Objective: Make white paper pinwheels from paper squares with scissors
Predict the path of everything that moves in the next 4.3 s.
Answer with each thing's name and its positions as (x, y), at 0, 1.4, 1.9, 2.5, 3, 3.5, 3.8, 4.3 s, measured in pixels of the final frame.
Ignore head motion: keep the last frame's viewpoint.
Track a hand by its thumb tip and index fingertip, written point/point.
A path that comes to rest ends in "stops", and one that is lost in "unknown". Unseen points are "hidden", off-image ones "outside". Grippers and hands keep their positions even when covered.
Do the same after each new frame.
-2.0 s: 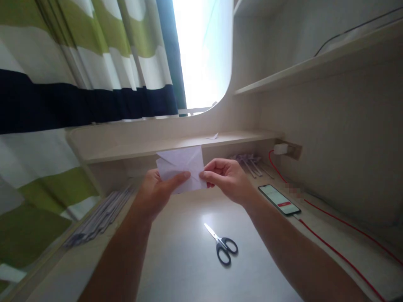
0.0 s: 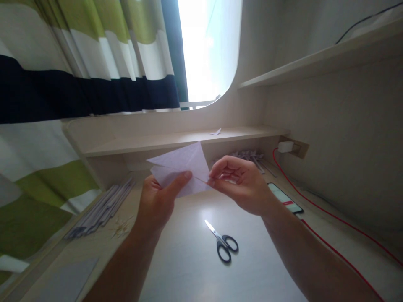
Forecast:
white paper square with diagonal cuts: (181, 169) (183, 174) (173, 173) (165, 169) (155, 166) (143, 166) stops
black-handled scissors: (221, 240) (221, 240) (216, 242) (217, 236) (211, 221) (219, 195) (218, 201) (215, 200)
left hand: (191, 172)/(188, 171) (191, 175)/(187, 174) (179, 171)/(176, 168) (168, 166)/(167, 164) (160, 163)/(159, 158) (149, 161)/(146, 156) stops
right hand: (206, 184)/(211, 179) (203, 187)/(207, 183) (219, 252)/(226, 245) (229, 244)/(228, 236) (217, 226)/(220, 221) (212, 216)/(224, 203) (214, 229)/(226, 209) (209, 228)/(224, 209)

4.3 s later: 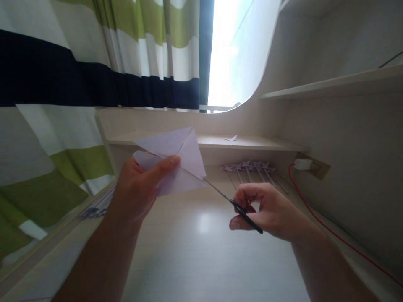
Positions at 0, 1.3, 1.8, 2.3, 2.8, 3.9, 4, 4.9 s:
white paper square with diagonal cuts: (174, 162) (189, 172) (194, 184) (195, 188) (202, 208) (208, 188) (209, 188) (204, 182)
black-handled scissors: (236, 206) (231, 200) (233, 200) (215, 238) (219, 242) stops
left hand: (181, 158)/(175, 153) (193, 169)/(192, 168) (200, 185)/(198, 187) (199, 188)/(197, 192) (205, 209)/(205, 211) (215, 191)/(214, 189) (216, 191)/(215, 189) (212, 182)/(209, 178)
right hand: (227, 233)/(241, 217) (225, 208)/(240, 204) (225, 207)/(236, 202) (221, 253)/(223, 248) (219, 185)/(220, 196) (221, 198)/(224, 202) (220, 198)/(223, 202) (226, 205)/(224, 204)

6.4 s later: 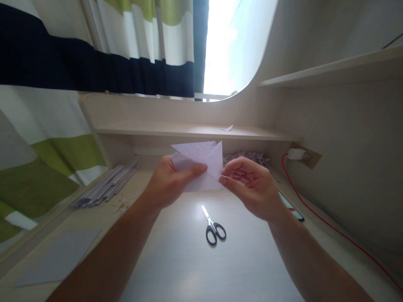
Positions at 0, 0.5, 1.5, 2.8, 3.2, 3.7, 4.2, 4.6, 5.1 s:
white paper square with diagonal cuts: (200, 166) (199, 174) (178, 192) (175, 195) (176, 195) (176, 195) (181, 197) (189, 202) (194, 211)
black-handled scissors: (212, 226) (212, 226) (220, 232) (220, 226) (220, 226) (220, 225) (219, 223) (216, 225) (217, 220)
left hand: (209, 167)/(205, 167) (205, 177)/(201, 171) (184, 192)/(181, 188) (182, 192)/(179, 186) (182, 193)/(180, 189) (182, 193)/(179, 193) (186, 196)/(184, 192) (194, 202)/(191, 199) (197, 206)/(196, 202)
right hand: (220, 180)/(224, 176) (219, 185)/(225, 183) (231, 237)/(234, 240) (213, 243)/(225, 237) (213, 241)/(226, 238) (213, 240)/(228, 238) (215, 233)/(226, 230) (220, 227)/(224, 224) (216, 222)/(209, 214)

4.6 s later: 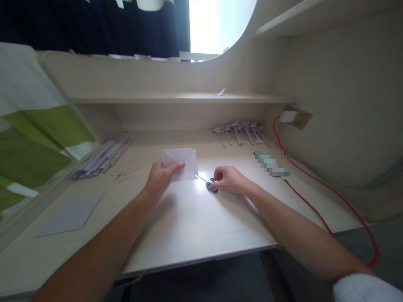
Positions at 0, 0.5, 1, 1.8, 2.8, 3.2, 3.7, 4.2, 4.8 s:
white paper square with diagonal cuts: (181, 164) (187, 172) (190, 174) (184, 171) (187, 135) (186, 135) (190, 148) (192, 148) (195, 141)
black-handled scissors: (209, 184) (210, 179) (211, 174) stops
left hand: (186, 162)/(183, 162) (189, 167)/(188, 166) (193, 172)/(192, 172) (189, 161)/(186, 165) (189, 124)/(190, 122) (189, 127)/(188, 129) (195, 135)/(193, 140) (195, 133)/(197, 134) (195, 134)/(195, 134)
right hand: (212, 185)/(216, 182) (207, 178)/(201, 173) (203, 188)/(200, 187) (212, 171)/(209, 171) (195, 119)/(190, 113) (200, 117)/(198, 114) (192, 124)/(192, 114) (195, 124)/(186, 120) (196, 117)/(194, 117)

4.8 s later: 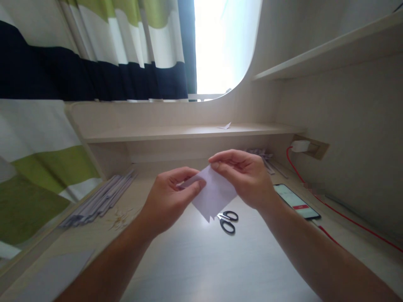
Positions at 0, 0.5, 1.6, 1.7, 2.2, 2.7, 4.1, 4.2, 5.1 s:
white paper square with diagonal cuts: (210, 191) (203, 179) (207, 200) (206, 201) (206, 204) (206, 204) hidden hidden (99, 197)
left hand: (209, 183)/(209, 180) (200, 169)/(198, 169) (207, 181)/(208, 177) (208, 182)/(208, 179) stops
right hand: (211, 165)/(209, 164) (219, 161)/(215, 157) (210, 170)/(206, 172) (209, 172)/(205, 172) (209, 179)/(203, 174) (208, 174)/(204, 175) (135, 211)/(137, 204) (133, 212)/(135, 205) (119, 226)/(122, 220)

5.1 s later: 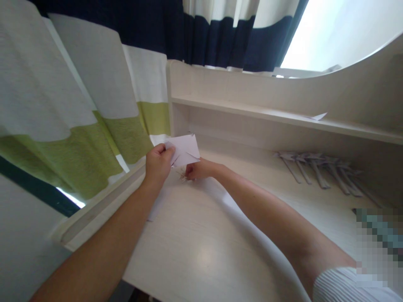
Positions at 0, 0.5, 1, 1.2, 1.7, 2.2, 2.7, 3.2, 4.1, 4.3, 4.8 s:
white paper square with diagonal cuts: (183, 149) (183, 149) (184, 150) (195, 159) (277, 223) (290, 226) (280, 248) (280, 261) (290, 261) stops
small toothpick piece: hidden (182, 177) (217, 189) (235, 195) (304, 217) (309, 218) (285, 237) (283, 238) (300, 240) stops
left hand: (174, 148)/(174, 152) (173, 147)/(173, 151) (175, 149)/(174, 153) (188, 156)/(187, 160) (273, 211)/(265, 214) (287, 217)/(281, 218) (279, 224)/(282, 212) (280, 235)/(280, 241) (292, 236)/(285, 238) (292, 236)/(284, 238) (292, 238)/(291, 240)
right hand: (185, 179)/(185, 175) (183, 179)/(183, 175) (192, 166)/(192, 162) (217, 166)/(211, 165) (315, 216)/(313, 214) (322, 222)/(313, 222) (291, 232)/(289, 241) (288, 239)/(283, 243) (305, 244)/(302, 243) stops

